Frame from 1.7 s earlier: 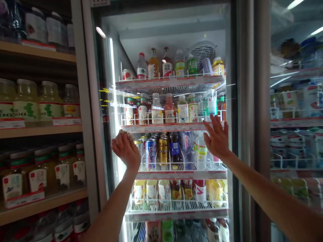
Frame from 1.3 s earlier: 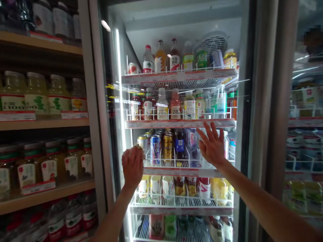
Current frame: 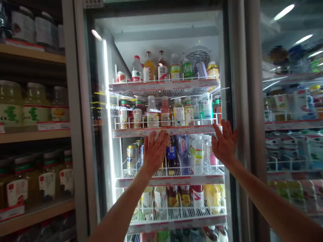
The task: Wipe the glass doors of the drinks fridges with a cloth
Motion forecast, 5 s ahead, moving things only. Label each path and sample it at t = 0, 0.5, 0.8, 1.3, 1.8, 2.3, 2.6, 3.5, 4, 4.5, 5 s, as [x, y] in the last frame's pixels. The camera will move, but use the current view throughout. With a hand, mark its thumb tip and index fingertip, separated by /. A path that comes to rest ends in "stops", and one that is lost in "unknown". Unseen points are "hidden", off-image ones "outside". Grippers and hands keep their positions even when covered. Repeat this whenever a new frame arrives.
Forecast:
small whitish cleaning cloth: [161, 138] [166, 133] [126, 119] [130, 115] [121, 110] [139, 102] [132, 100] [139, 96] [141, 111] [151, 121] [154, 132]
left hand: [161, 145]/[166, 135] [171, 142]/[175, 131] [146, 125]/[141, 114] [146, 119]/[144, 109] [139, 114]/[136, 104] [148, 109]/[148, 99] [143, 105]/[142, 95] [152, 102]/[151, 91] [156, 119]/[153, 107] [159, 129]/[158, 118] [159, 139]/[159, 127]
right hand: [211, 136]/[214, 123] [211, 136]/[214, 123] [210, 138]/[212, 124] [200, 137]/[202, 124] [180, 133]/[179, 120] stops

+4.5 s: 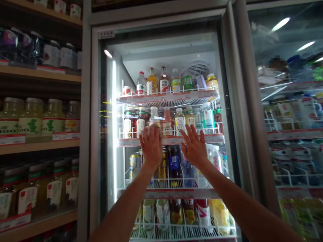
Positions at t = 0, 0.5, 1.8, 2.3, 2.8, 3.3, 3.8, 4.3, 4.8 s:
small whitish cleaning cloth: [153, 131] [156, 142] [128, 156] [128, 168] [123, 175] [165, 133] [212, 105] [220, 101] [210, 110]
left hand: [161, 139]/[160, 128] [161, 149]/[160, 137] [142, 162]/[139, 152] [144, 173]/[141, 163] [135, 179]/[133, 169] [168, 146]/[162, 129] [149, 132]/[140, 120] [155, 135]/[148, 122] [159, 139]/[154, 125]
right hand: [181, 142]/[179, 129] [182, 143]/[180, 130] [182, 143]/[180, 130] [182, 143]/[180, 130] [183, 143]/[180, 130] [165, 144]/[160, 131] [198, 110]/[200, 100] [207, 106]/[212, 96] [197, 119]/[199, 107]

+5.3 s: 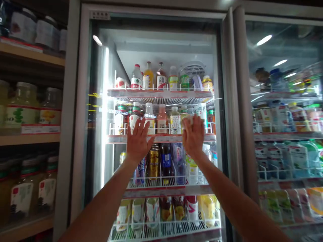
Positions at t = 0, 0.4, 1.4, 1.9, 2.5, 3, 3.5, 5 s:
small whitish cleaning cloth: [190, 122] [201, 124] [180, 149] [173, 167] [189, 182] [196, 156] [212, 143] hidden
right hand: [184, 131]/[183, 120] [191, 134]/[192, 122] [179, 159]/[176, 148] [177, 176]/[171, 166] [189, 191]/[182, 184] [191, 166]/[188, 156] [204, 152]/[206, 140] unknown

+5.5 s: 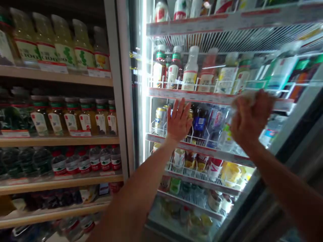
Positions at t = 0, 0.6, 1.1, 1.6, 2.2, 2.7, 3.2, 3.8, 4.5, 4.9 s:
small whitish cleaning cloth: hidden [265, 91] [319, 52] outside [249, 38] [219, 25] [199, 18] [158, 17] [168, 115] [187, 120]
left hand: [192, 118]/[189, 103] [189, 117]/[189, 102] [189, 117]/[190, 101] [188, 116]/[190, 101] [182, 68]/[176, 51] [176, 73]/[173, 53] [163, 83]/[156, 66] [131, 86]/[123, 73] [148, 102]/[143, 87] [173, 108]/[170, 93]

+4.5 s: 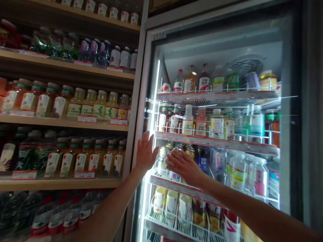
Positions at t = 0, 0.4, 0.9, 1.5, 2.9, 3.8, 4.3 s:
small whitish cleaning cloth: [173, 158] [191, 164] [199, 162] [242, 152] [275, 167] [273, 188] [240, 162]
left hand: [157, 146]/[153, 135] [178, 152]/[175, 139] [177, 152]/[174, 139] [177, 152]/[174, 139] [198, 157]/[194, 143] [195, 172]/[194, 159] [195, 176]/[193, 162]
right hand: [177, 161]/[169, 156] [194, 168]/[186, 161] [200, 173]/[192, 164] [233, 161]/[230, 149] [250, 172]/[248, 159] [252, 195]/[248, 180] [232, 175]/[228, 162]

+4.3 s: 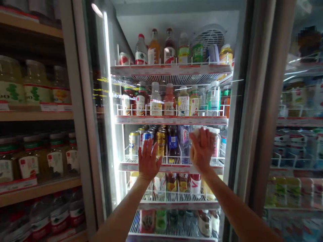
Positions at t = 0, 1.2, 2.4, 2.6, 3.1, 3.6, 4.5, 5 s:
small whitish cleaning cloth: [198, 135] [207, 107] [183, 92] [207, 71] [194, 106] [189, 124] [181, 136] [184, 147]
left hand: [161, 155]/[157, 143] [159, 133]/[156, 119] [158, 121]/[153, 106] [158, 122]/[152, 107] [198, 110]/[197, 98] [188, 127]/[188, 114] [177, 139]/[179, 127] [179, 152]/[184, 142]
right hand: [192, 148]/[188, 137] [200, 122]/[195, 112] [188, 97]/[179, 90] [198, 85]/[195, 73] [204, 99]/[208, 82] [201, 108]/[198, 95] [197, 113]/[198, 99] [197, 124]/[197, 106]

